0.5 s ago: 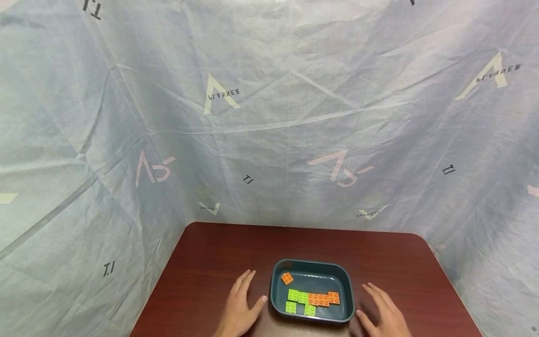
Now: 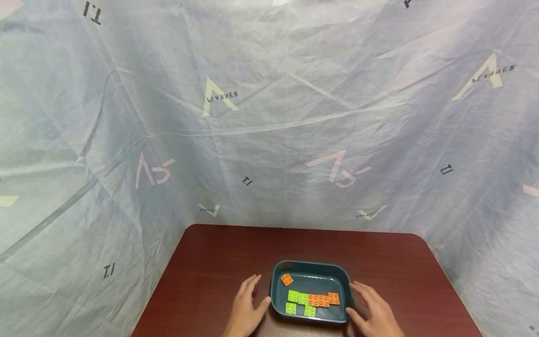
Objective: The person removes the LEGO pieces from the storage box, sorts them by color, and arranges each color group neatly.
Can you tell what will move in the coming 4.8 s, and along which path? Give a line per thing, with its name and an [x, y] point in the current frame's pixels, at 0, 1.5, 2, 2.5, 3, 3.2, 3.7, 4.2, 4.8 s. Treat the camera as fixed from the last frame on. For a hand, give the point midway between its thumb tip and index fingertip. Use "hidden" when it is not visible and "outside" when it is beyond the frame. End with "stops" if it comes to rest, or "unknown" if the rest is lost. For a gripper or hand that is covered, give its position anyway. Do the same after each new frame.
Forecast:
orange square LEGO brick: [324, 301] [324, 301] [324, 301] [322, 299] [323, 299] [322, 299] [322, 296] [322, 294] [328, 286]
left hand: [266, 287] [275, 291] stops
right hand: [350, 299] [320, 296] [315, 299] [316, 301] [317, 301] [317, 302] [316, 299] [317, 295] [324, 286]

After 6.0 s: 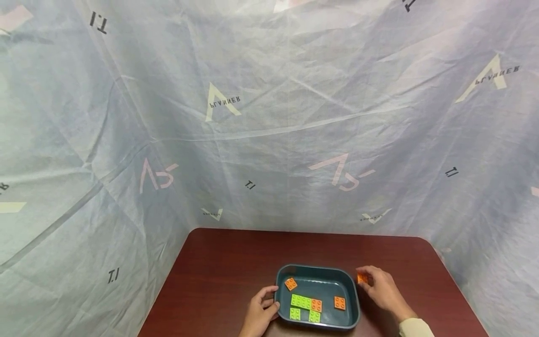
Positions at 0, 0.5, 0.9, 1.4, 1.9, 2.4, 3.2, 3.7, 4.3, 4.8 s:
right hand: [360, 278] [359, 281] [358, 282] [358, 280] [355, 274] [347, 275] [322, 290] [315, 300] [314, 307] [313, 309]

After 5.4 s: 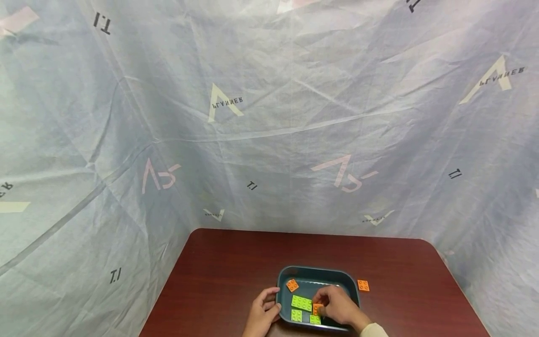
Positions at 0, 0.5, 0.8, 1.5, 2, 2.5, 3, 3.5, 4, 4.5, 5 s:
orange square LEGO brick: [318, 309] [322, 300] [326, 294] [346, 288] [360, 284] [367, 284] [374, 285] stops
right hand: [316, 310] [320, 300] [325, 293] [347, 286] [361, 282] [369, 282] [375, 282] [377, 283] [377, 283] [376, 280] [365, 272]

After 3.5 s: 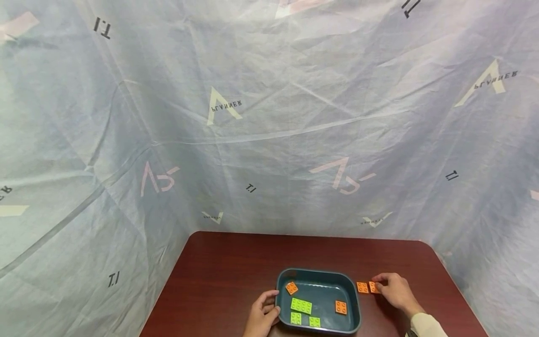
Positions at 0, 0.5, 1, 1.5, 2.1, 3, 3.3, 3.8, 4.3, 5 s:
right hand: [376, 285] [376, 285] [375, 282] [364, 273] [354, 273] [327, 292] [321, 300] [316, 310] [314, 317] [315, 322]

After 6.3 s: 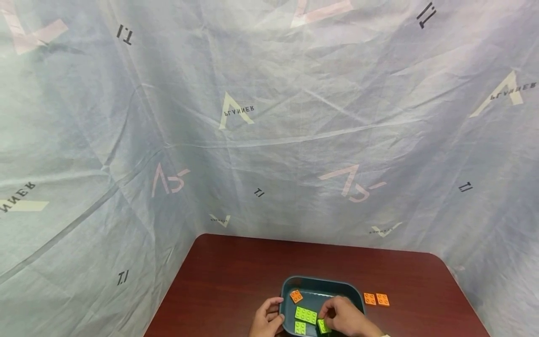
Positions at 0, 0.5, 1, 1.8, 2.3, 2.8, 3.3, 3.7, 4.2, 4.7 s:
lime green square LEGO brick: [323, 326] [336, 305] [353, 294] [370, 303] [370, 310] [370, 317] [370, 321] [371, 321] [370, 320] [371, 317]
right hand: [324, 322] [337, 303] [354, 292] [372, 301] [372, 309] [370, 314] [368, 318] stops

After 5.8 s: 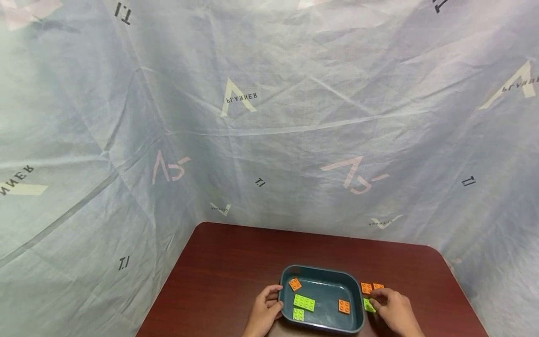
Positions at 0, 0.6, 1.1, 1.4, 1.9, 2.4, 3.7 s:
right hand: [372, 301] [355, 289] [334, 291] [324, 295] [315, 301] [310, 305] [312, 305]

